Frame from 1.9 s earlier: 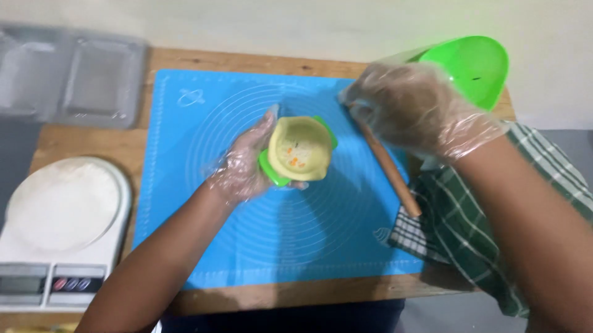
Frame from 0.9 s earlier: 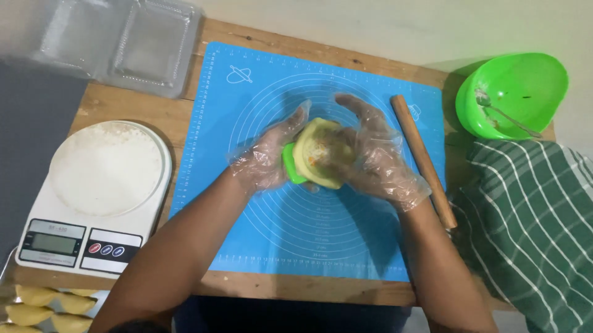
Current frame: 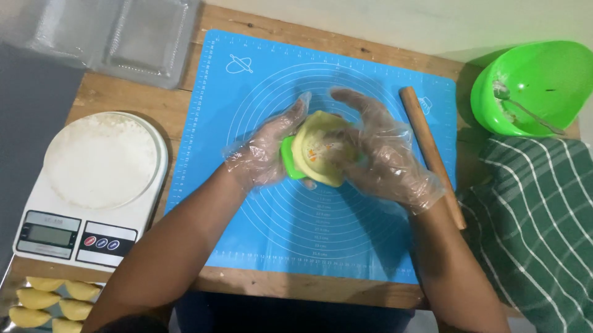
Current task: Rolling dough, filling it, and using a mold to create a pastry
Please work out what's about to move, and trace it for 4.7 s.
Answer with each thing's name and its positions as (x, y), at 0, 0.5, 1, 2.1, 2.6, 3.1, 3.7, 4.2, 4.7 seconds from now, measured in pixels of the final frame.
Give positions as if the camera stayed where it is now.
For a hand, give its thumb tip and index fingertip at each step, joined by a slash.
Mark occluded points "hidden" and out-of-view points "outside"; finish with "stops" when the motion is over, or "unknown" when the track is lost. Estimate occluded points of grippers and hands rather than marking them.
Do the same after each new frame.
green plastic pastry mold: (317, 151) (317, 151) (318, 150) (320, 147) (311, 123) (320, 125) (325, 128) (318, 121) (319, 122)
yellow dough wrapper with filling: (322, 149) (322, 148) (322, 148) (323, 146) (312, 121) (322, 123) (328, 126) (320, 118) (323, 120)
left hand: (307, 96)/(337, 136) (307, 98)/(332, 136) (302, 96)/(345, 124) (300, 96)/(341, 121) (290, 86)/(318, 102) (302, 96)/(323, 100) (307, 102)/(328, 103) (298, 95)/(315, 95) (300, 97)/(318, 96)
right hand: (337, 161)/(327, 135) (321, 164)/(312, 124) (334, 152)/(324, 135) (342, 140)/(349, 134) (342, 115)/(340, 108) (326, 139)/(330, 118) (326, 126)/(339, 116) (340, 125)/(345, 112) (323, 133)/(342, 121)

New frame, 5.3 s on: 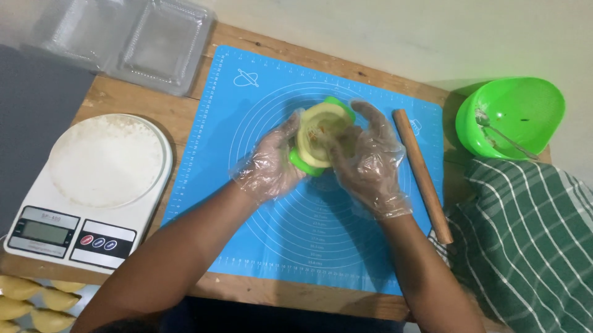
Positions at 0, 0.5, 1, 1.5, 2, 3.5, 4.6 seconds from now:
green plastic pastry mold: (322, 137) (324, 138) (325, 137) (325, 138) (325, 138) (318, 131) (314, 128)
yellow dough wrapper with filling: (325, 135) (327, 136) (327, 135) (328, 137) (329, 137) (320, 130) (315, 125)
left hand: (306, 112)/(324, 114) (306, 115)/(324, 115) (309, 114)/(325, 114) (311, 114)/(327, 116) (312, 114)/(326, 116) (300, 104)/(314, 107) (290, 104)/(302, 106)
right hand: (332, 142)/(349, 139) (316, 146)/(339, 135) (316, 149)/(335, 134) (315, 149)/(335, 130) (315, 151)/(333, 131) (346, 137)/(333, 126) (336, 148)/(324, 126)

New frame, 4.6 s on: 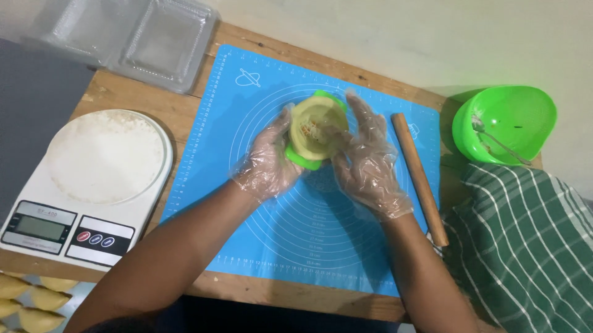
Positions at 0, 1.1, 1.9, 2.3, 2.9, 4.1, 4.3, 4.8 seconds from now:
green plastic pastry mold: (316, 130) (325, 146) (323, 126) (344, 149) (343, 162) (333, 165) stops
yellow dough wrapper with filling: (318, 128) (326, 145) (320, 124) (341, 147) (339, 162) hidden hidden hidden
left hand: (294, 105)/(305, 108) (311, 114)/(328, 120) (288, 102)/(316, 103) (353, 170)/(333, 143) (369, 175)/(343, 139) (342, 131)/(333, 130) (349, 140)/(336, 129) (342, 143)/(327, 131)
right hand: (336, 151)/(325, 129) (345, 125)/(347, 116) (323, 156)/(345, 126) (386, 137)/(356, 134) (367, 139)/(357, 160) (334, 145)/(339, 148) (340, 140)/(342, 152) (333, 136)/(338, 154)

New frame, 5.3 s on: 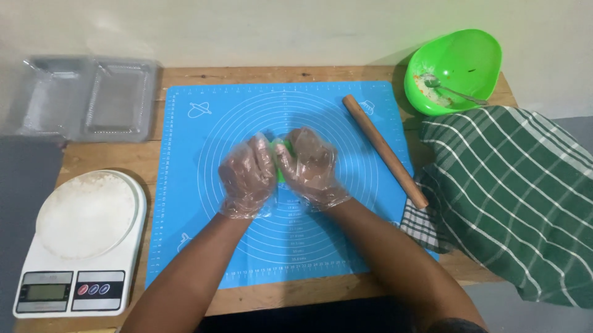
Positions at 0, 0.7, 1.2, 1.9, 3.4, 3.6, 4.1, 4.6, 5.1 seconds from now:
left hand: (274, 141)/(259, 136) (271, 145)/(255, 137) (268, 135)/(271, 140) (274, 141)/(267, 140) (255, 141)/(251, 138) (265, 142)/(252, 135) (266, 139)/(258, 139) (260, 138)/(255, 140) (255, 135)/(253, 140)
right hand: (280, 142)/(281, 148) (278, 144)/(285, 146) (301, 142)/(274, 141) (279, 152)/(286, 147) (276, 140)/(288, 154) (272, 141)/(283, 148) (272, 145)/(286, 154) (275, 143)/(289, 153) (279, 143)/(292, 154)

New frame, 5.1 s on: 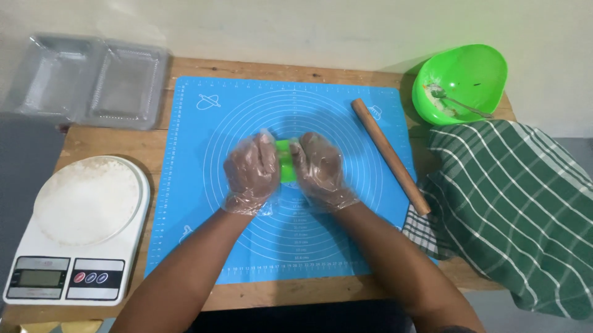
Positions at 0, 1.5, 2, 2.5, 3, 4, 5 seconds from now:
right hand: (288, 143)/(298, 155) (280, 142)/(291, 152) (295, 141)/(289, 134) (286, 141)/(283, 138) (288, 140)/(294, 148) (283, 141)/(292, 152) (284, 135)/(297, 148)

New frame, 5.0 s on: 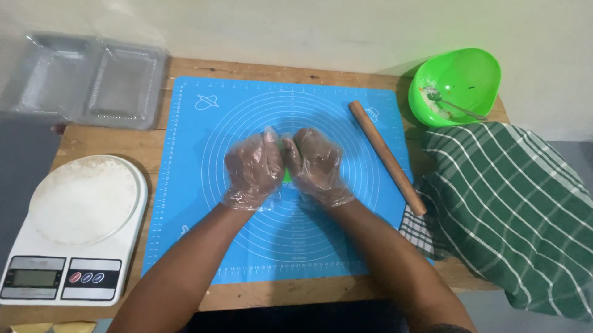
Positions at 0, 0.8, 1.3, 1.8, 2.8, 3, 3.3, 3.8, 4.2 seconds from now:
green plastic pastry mold: (285, 161) (286, 161) (284, 162) (290, 150) (297, 156) (296, 155) (290, 147) (269, 135) (266, 134)
small yellow dough scrap: hidden hidden hidden hidden hidden hidden (308, 141) (297, 144) (296, 147)
left hand: (266, 136)/(263, 134) (266, 133)/(268, 133) (260, 132)/(269, 127) (256, 128)/(272, 120) (297, 158)/(297, 131) (297, 158)/(297, 130) (292, 147)/(291, 123) (262, 123)/(261, 106) (250, 126)/(256, 114)
right hand: (284, 137)/(295, 150) (281, 136)/(296, 149) (285, 142)/(298, 158) (310, 134)/(306, 136) (300, 142)/(303, 133) (302, 144)/(306, 140) (311, 131)/(315, 132) (295, 140)/(298, 130) (292, 148)/(287, 141)

